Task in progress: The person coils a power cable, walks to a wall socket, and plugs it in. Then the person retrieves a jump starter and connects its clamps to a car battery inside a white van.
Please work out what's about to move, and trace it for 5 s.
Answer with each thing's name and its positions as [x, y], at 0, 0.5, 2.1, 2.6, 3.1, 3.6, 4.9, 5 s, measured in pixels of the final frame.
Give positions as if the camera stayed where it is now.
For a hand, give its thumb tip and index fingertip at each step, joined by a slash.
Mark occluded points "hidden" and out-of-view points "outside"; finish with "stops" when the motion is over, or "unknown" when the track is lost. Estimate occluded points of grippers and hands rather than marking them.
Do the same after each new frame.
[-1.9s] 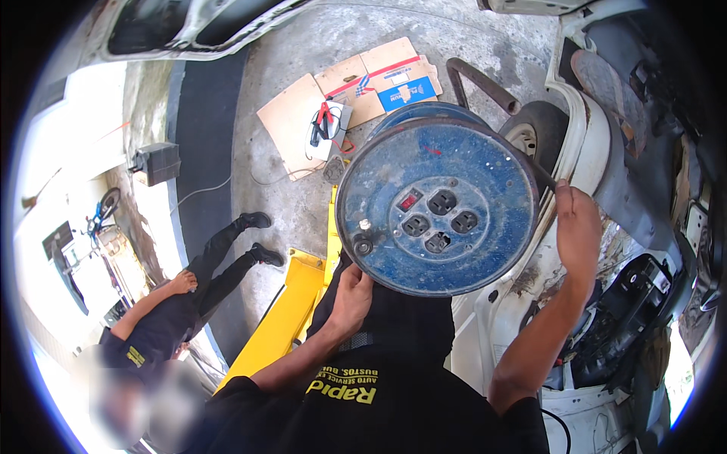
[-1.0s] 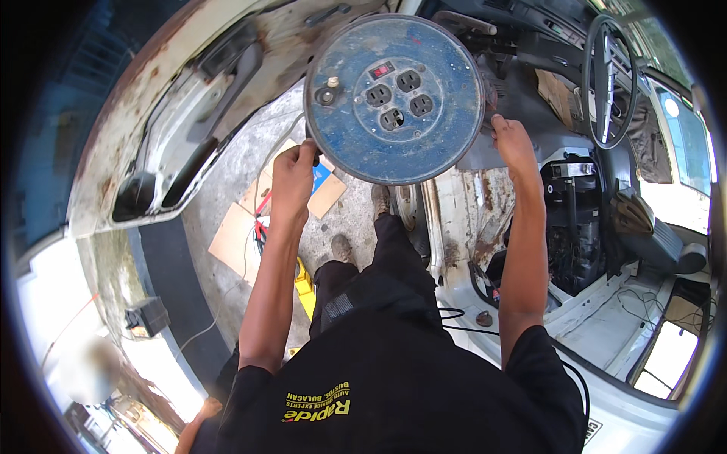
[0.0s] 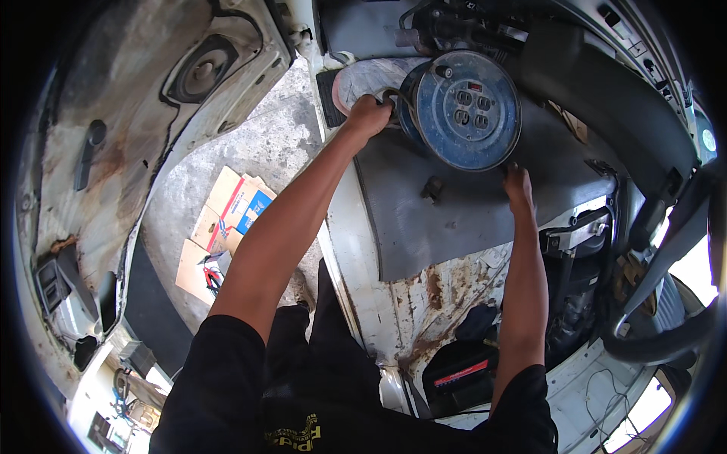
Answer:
blue extension cord reel: [463, 110] [455, 111] hidden hidden hidden [444, 101] stops
white jump starter box with black handle: [218, 272] [218, 272] [220, 282] [219, 281] [233, 288] [229, 355] [450, 344] [451, 339]
red jumper clamp: [211, 277] [211, 277] [211, 277] [223, 264] [241, 286] [238, 332] [554, 347] [553, 347]
black jumper clamp: [219, 284] [219, 284] [219, 284] [224, 280] [231, 298] [234, 355] [557, 358] [556, 358]
left hand: [392, 100]/[379, 113] [390, 116]/[382, 115] [223, 285]/[220, 285] [221, 287]/[222, 282] [229, 305]/[228, 297] [231, 365]/[233, 354] [472, 358]/[462, 346] [477, 351]/[468, 340]
right hand: [510, 164]/[505, 174] [499, 148]/[502, 151] unknown

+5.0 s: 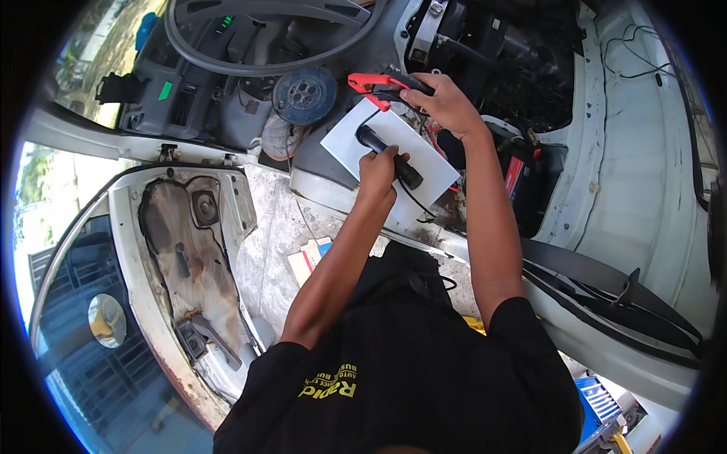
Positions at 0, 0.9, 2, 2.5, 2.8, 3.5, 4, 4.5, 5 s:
white jump starter box with black handle: [390, 161] [425, 140] stops
red jumper clamp: [369, 87] [403, 78] [409, 80] [417, 94] [417, 100] [543, 65] [552, 103] [559, 116] [517, 116]
black jumper clamp: [407, 82] [432, 78] [446, 80] [484, 72] [496, 53] [519, 80] [495, 79] [505, 95] [476, 88]
left hand: [396, 146]/[396, 150] [410, 149]/[410, 150] [423, 87]/[412, 77] [424, 95]/[429, 91] [419, 103]/[427, 88] [409, 104]/[400, 92] [382, 104]/[389, 102] [422, 67]/[431, 74] [393, 43]/[402, 55]
right hand: [400, 94]/[400, 90] [425, 88]/[420, 85] [431, 89]/[434, 82] [482, 67]/[476, 59] [483, 59]/[480, 43] [528, 76]/[529, 62] [525, 90]/[524, 66] [535, 108]/[529, 74] [491, 111]/[486, 73]

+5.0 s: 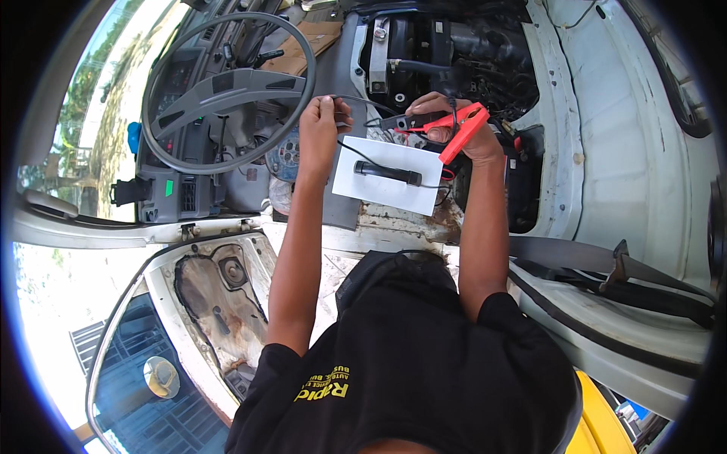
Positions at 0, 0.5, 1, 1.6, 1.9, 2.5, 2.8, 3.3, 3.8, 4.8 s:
red jumper clamp: [462, 129] [399, 136] [399, 144] [371, 163] [389, 146] [395, 129] [405, 131] [394, 106] [412, 91] [578, 127]
black jumper clamp: [411, 120] [361, 114] [359, 119] [355, 135] [343, 151] [341, 134] [324, 143] [341, 141] [358, 98] [543, 101]
left hand: [334, 103]/[346, 109] [387, 138]/[340, 90] [390, 162]/[362, 99] [356, 146]/[359, 119] [357, 149]/[365, 148] [343, 132]/[338, 111] [346, 138]/[327, 121] [359, 154]/[343, 115] [355, 110]/[366, 90] [326, 199]/[315, 199]
right hand: [427, 139]/[415, 103] [372, 137]/[358, 119] [377, 154]/[356, 141] [383, 153]/[351, 94] [382, 147]/[361, 110] [381, 132]/[369, 127] [384, 119]/[374, 112] [383, 107]/[376, 103] [383, 113]/[378, 81] [556, 102]/[558, 107]

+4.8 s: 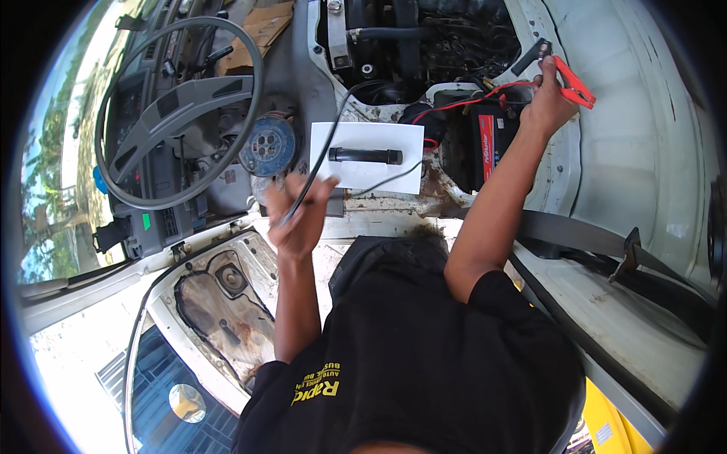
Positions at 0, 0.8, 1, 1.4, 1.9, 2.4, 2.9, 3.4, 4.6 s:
white jump starter box with black handle: [366, 157] [366, 157] [366, 157] [361, 158] [338, 123] [352, 117] [354, 113] [330, 142] [330, 142]
red jumper clamp: [574, 84] [550, 57] [510, 63] [512, 68] [555, 85] [509, 100] [472, 125] [405, 223] [362, 234]
black jumper clamp: [530, 57] [517, 35] [478, 49] [480, 41] [514, 90] [487, 99] [448, 140] [365, 215] [229, 164]
left hand: [296, 210]/[284, 213] [308, 234]/[307, 226] [311, 192]/[305, 186] [357, 139]/[364, 143] [339, 98]/[342, 109] [364, 95]/[364, 106] [359, 108]/[354, 108] [370, 201]/[389, 209] [220, 173]/[238, 140]
right hand: [546, 57]/[548, 63] [517, 43]/[529, 39] [478, 58]/[486, 49] [480, 54]/[492, 47] [528, 85]/[537, 89] [485, 112]/[497, 111] [447, 147]/[454, 138] [374, 233]/[376, 210] [343, 281]/[360, 204]

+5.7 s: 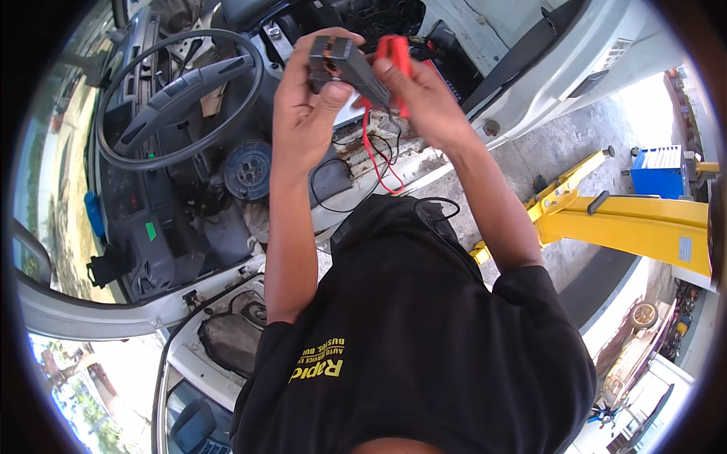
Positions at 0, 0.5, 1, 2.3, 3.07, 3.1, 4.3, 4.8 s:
red jumper clamp: [394, 70] [507, 96] [442, 113] [386, 31] [447, 60] [447, 59] [454, 60] [454, 58]
black jumper clamp: [346, 68] [167, 110] [402, 28] [266, 155] [337, 163] [338, 157] [352, 115] [356, 104]
left hand: [347, 84]/[346, 44] [157, 124]/[154, 105] [418, 36]/[413, 37] [252, 159]/[275, 138] [330, 156]/[339, 160] [332, 150]/[342, 155] [348, 111]/[359, 116] [357, 99]/[363, 105]
right hand: [378, 65]/[362, 76] [488, 99]/[503, 88] [416, 132]/[418, 90] [384, 50]/[394, 23] [448, 66]/[457, 62] [450, 66]/[459, 62] [458, 68]/[458, 58] [463, 51]/[466, 59]

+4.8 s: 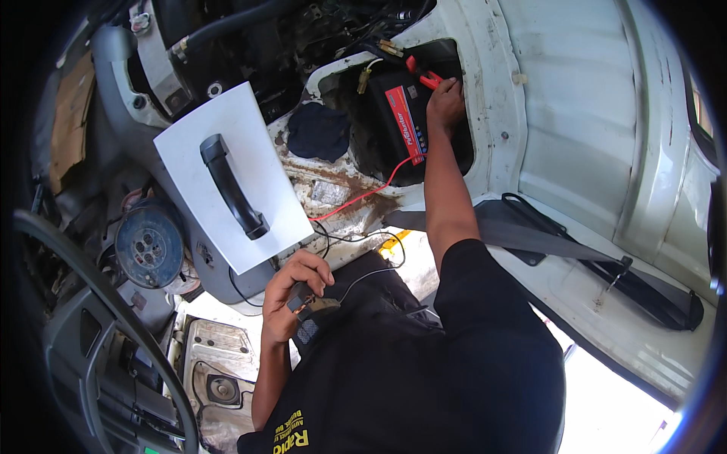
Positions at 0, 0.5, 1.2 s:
black jumper clamp: [311, 304] [314, 282] [302, 279]
left hand: [312, 298]/[318, 292] [313, 278]/[321, 272] [303, 279]/[311, 270]
right hand: [451, 77]/[448, 85] [441, 67]/[443, 78] [435, 69]/[447, 65]

